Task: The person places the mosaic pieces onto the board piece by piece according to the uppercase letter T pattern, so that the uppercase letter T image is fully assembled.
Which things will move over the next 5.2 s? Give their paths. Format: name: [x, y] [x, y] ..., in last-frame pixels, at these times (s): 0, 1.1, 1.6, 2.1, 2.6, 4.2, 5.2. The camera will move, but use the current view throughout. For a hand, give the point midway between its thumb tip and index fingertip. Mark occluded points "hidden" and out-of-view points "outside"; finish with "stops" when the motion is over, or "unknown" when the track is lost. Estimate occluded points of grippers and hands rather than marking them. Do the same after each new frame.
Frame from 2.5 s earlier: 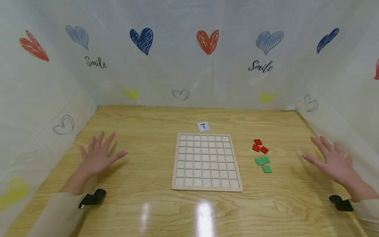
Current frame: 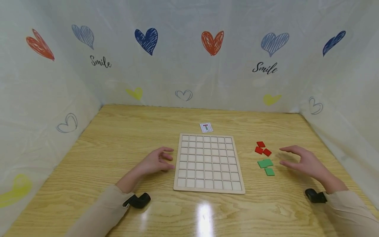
red square mosaic tile: [267, 152] [267, 152] [267, 152] [267, 153] [267, 152] [244, 142] [229, 138]
right hand: [281, 158] [271, 154] [269, 154] [268, 154] [268, 155] [244, 145] [228, 140]

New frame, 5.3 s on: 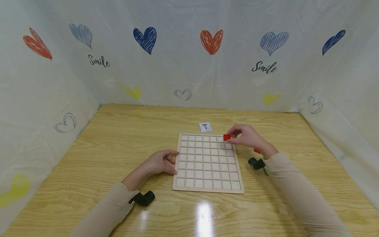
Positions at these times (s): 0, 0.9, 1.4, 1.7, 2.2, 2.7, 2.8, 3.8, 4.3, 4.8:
red square mosaic tile: [227, 137] [211, 138] [204, 138] [200, 139] [199, 143] stops
right hand: [226, 140] [210, 140] [203, 141] [199, 142] [197, 145] [197, 146] [197, 146] [208, 144] [216, 147] [223, 146]

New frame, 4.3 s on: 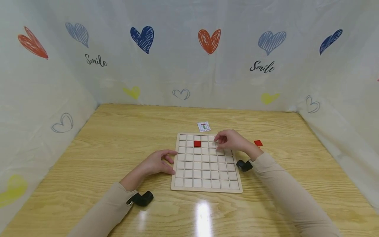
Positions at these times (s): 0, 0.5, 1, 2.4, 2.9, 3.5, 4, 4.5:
right hand: [215, 146] [221, 146] [228, 144] [249, 147] [256, 145] stops

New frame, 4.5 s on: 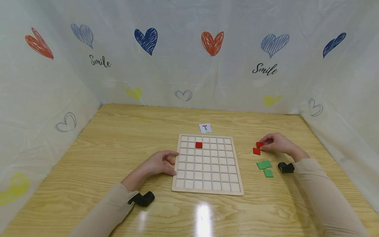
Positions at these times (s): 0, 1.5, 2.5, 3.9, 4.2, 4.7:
red square mosaic tile: [259, 145] [238, 141] [222, 141] [207, 145] stops
right hand: [260, 147] [238, 144] [221, 144] [206, 147] stops

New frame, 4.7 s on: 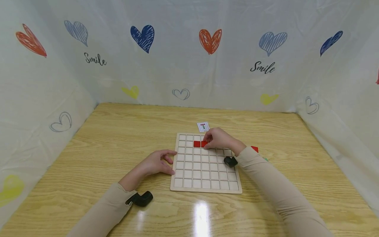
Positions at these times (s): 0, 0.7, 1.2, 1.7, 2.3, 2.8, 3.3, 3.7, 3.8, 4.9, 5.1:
right hand: [203, 146] [207, 146] [214, 146] [221, 147] [230, 148] [237, 147] [244, 148] [249, 149] [251, 150] [254, 151] [254, 151]

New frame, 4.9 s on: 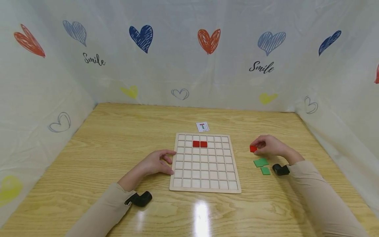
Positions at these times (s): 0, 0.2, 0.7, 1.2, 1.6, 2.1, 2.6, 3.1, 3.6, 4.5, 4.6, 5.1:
red square mosaic tile: [253, 149] [253, 149] [251, 149] [247, 146] [243, 144] [238, 143] [232, 142] [225, 143] [217, 145] [211, 144] stops
right hand: [253, 151] [253, 151] [251, 150] [247, 148] [243, 146] [237, 145] [230, 144] [223, 145] [215, 147] [208, 146] stops

